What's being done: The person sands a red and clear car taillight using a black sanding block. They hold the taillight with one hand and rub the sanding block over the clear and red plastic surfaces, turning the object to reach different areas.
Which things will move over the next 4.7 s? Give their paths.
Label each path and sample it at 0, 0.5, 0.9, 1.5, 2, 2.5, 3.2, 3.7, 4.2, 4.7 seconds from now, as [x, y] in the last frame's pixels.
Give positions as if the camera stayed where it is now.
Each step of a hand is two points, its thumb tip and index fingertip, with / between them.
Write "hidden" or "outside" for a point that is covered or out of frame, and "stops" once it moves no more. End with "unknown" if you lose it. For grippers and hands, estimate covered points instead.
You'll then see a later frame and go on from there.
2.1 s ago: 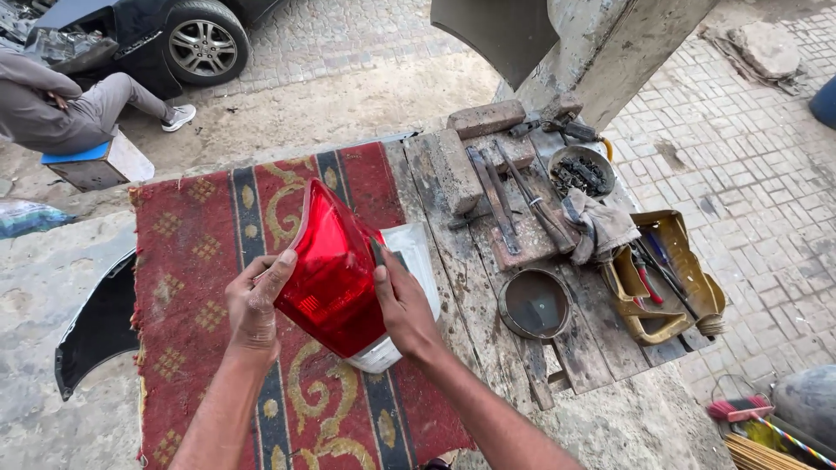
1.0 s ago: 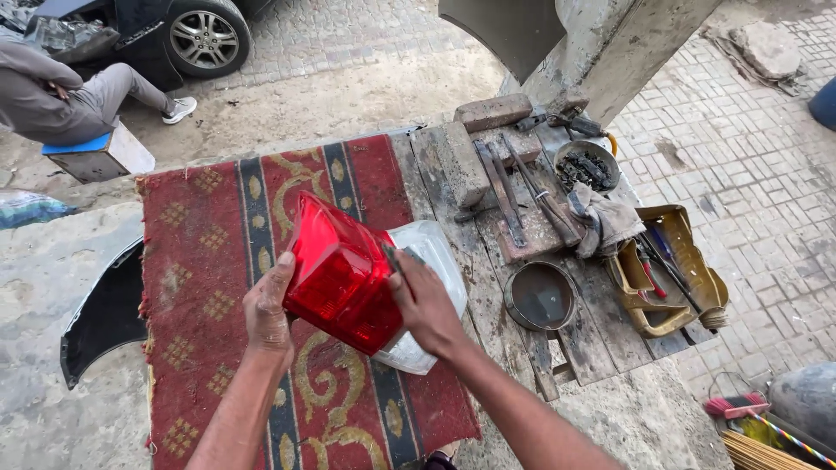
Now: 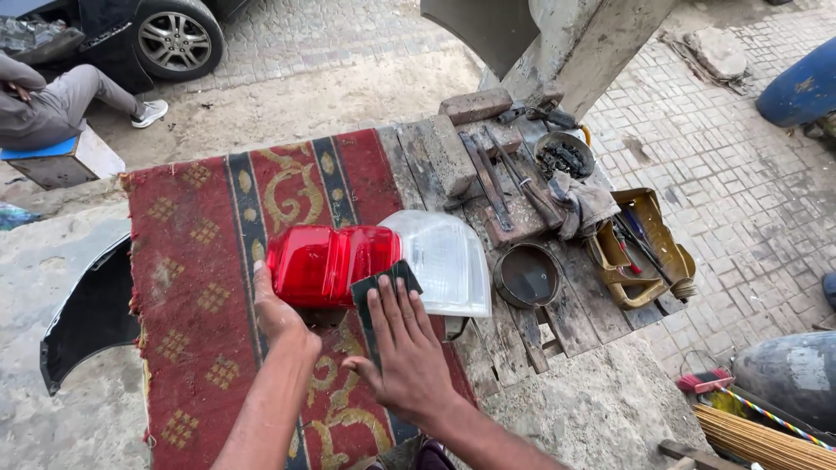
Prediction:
red and clear car taillight: [379, 266] [382, 263] [384, 251] [386, 256] [388, 249] [386, 249] [381, 256] [396, 250] [404, 250] [407, 254]
black sanding block: [385, 295] [393, 230] [394, 224] [434, 278] [441, 228] [444, 235] [439, 244] [364, 228] [372, 217] [381, 229]
left hand: [255, 252]/[283, 273] [288, 232]/[311, 257] [289, 213]/[309, 241] [275, 231]/[294, 256] [285, 212]/[299, 240] [298, 196]/[309, 224] [305, 189]/[317, 223] [329, 207]/[340, 248] [336, 212]/[356, 260] [329, 220]/[350, 275]
right hand: [338, 362]/[369, 290] [355, 270]/[380, 222] [362, 269]/[382, 217] [396, 328]/[415, 276] [412, 255]/[422, 222] [409, 270]/[423, 236] [417, 271]/[427, 246] [344, 289]/[345, 237] [352, 273]/[356, 217] [374, 280]/[365, 233]

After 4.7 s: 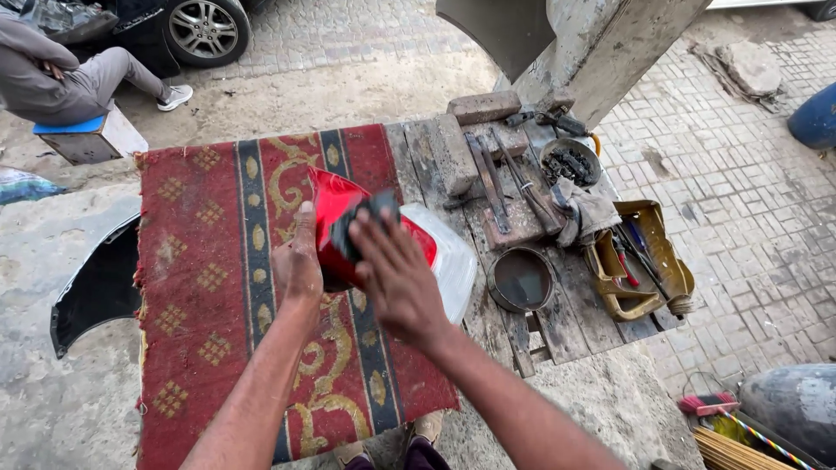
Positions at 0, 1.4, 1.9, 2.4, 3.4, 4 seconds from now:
red and clear car taillight: [389, 248] [378, 275] [380, 271] [375, 265] [358, 256] [350, 255]
black sanding block: [364, 222] [362, 228] [359, 183] [401, 233] [406, 226] [397, 225]
left hand: [313, 209]/[333, 265] [327, 228]/[335, 261] [329, 227]/[336, 262] [317, 219]/[328, 255] [286, 208]/[305, 237] [251, 247]/[281, 224]
right hand: [354, 271]/[349, 224] [378, 239]/[367, 210] [375, 169]/[355, 173] [416, 227]/[396, 227] [413, 227]/[394, 224] [394, 225]/[389, 221]

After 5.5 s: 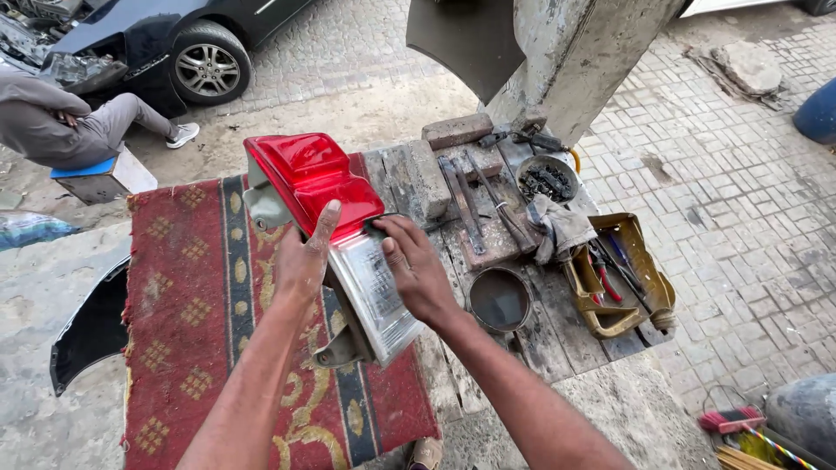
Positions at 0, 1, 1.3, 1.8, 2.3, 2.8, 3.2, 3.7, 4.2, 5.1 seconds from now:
red and clear car taillight: [337, 235] [356, 214] [340, 211] [314, 222] [302, 225] [304, 233] [310, 247] [301, 252] [308, 253] [298, 271]
black sanding block: [381, 225] [383, 216] [374, 218] [390, 256] [387, 252] [400, 260] [407, 284] [353, 256] [363, 242] [393, 275]
left hand: [336, 211]/[329, 234] [348, 212]/[318, 208] [344, 193]/[295, 208] [318, 192]/[282, 215] [303, 188]/[263, 224] [299, 206]/[257, 230] [297, 227]/[279, 205] [300, 265]/[290, 225] [308, 279]/[294, 232] [284, 293]/[275, 254]
right hand: [389, 241]/[375, 222] [376, 248]/[372, 214] [364, 258]/[365, 211] [383, 297]/[383, 250] [390, 276]/[388, 245] [403, 270]/[402, 251] [412, 264]/[395, 264] [358, 266]/[347, 251] [379, 240]/[359, 235] [401, 275]/[391, 267]

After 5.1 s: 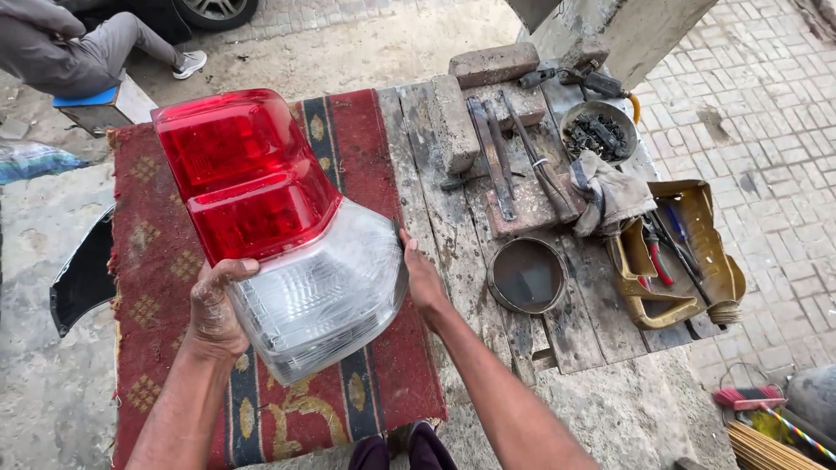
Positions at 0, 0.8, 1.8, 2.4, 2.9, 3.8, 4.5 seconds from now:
red and clear car taillight: [282, 235] [276, 235] [329, 267] [339, 270] stops
black sanding block: [402, 240] [398, 242] [414, 282] [400, 284] [380, 278] [349, 257] [359, 262]
left hand: [262, 263]/[255, 212] [243, 240]/[260, 227] [272, 245]/[287, 243] [264, 278]/[303, 278] [304, 274]/[272, 258] [355, 330]/[293, 257] [353, 328]/[295, 258]
right hand: [412, 241]/[401, 230] [405, 250]/[399, 234] [401, 295]/[411, 261] [370, 325]/[398, 271] [351, 328]/[374, 269] [344, 256]/[349, 242] [356, 275]/[361, 252]

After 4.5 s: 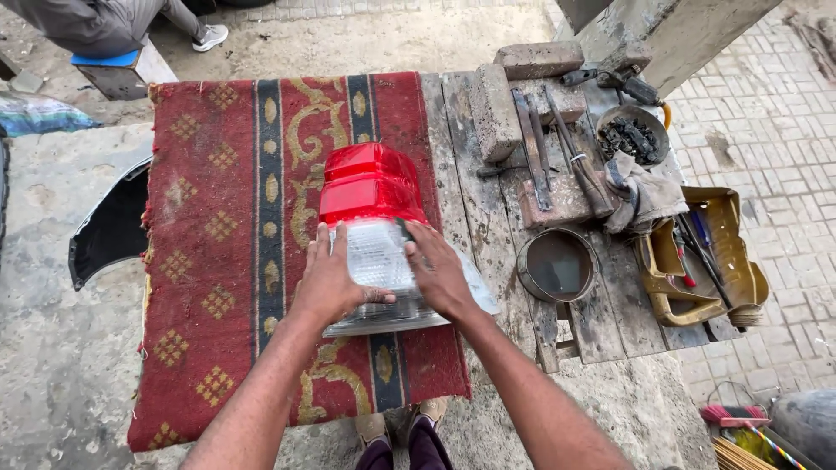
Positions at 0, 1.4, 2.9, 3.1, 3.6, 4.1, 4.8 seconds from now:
black sanding block: [406, 234] [406, 267] [479, 303] [450, 312] [428, 272] [407, 234] [375, 240]
left hand: [397, 296]/[342, 224] [387, 297]/[340, 227] [389, 330]/[339, 234] [392, 331]/[339, 235] [377, 328]/[340, 234] [391, 330]/[340, 235] [373, 324]/[311, 247]
right hand: [405, 244]/[405, 226] [396, 289]/[403, 253] [467, 310]/[483, 291] [409, 338]/[442, 296] [445, 245]/[440, 241] [398, 233]/[399, 224] [359, 262]/[375, 226]

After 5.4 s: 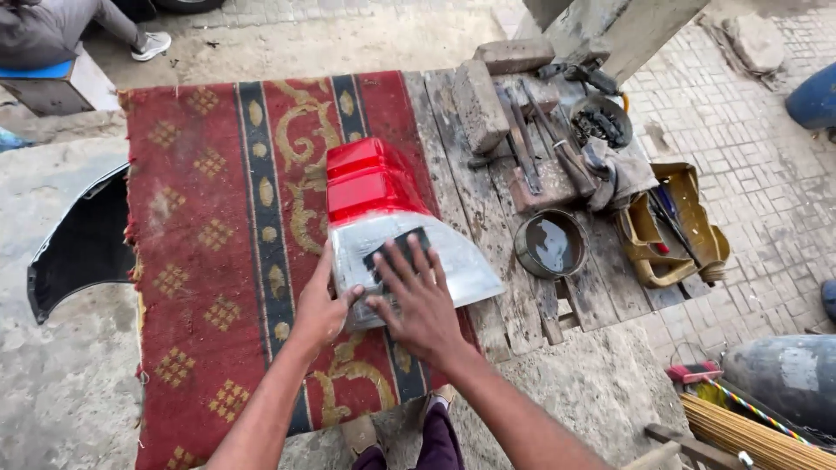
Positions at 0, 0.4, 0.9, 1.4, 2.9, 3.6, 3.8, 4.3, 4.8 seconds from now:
black sanding block: [396, 256] [414, 284] [465, 282] [468, 277] [407, 291] [430, 286] [492, 275] [465, 235] hidden
left hand: [361, 284]/[328, 237] [362, 286]/[330, 247] [362, 288]/[351, 280] [354, 291]/[351, 292] [361, 257]/[323, 219] [357, 255]/[323, 220] [367, 248]/[333, 220] [361, 247]/[328, 222] [359, 249]/[328, 221]
right hand: [364, 296]/[371, 253] [379, 337]/[394, 285] [444, 294]/[469, 268] [438, 295]/[460, 264] [371, 352]/[378, 299] [409, 331]/[411, 292] [472, 287]/[486, 267] [449, 246]/[449, 230] [443, 210]/[438, 215]

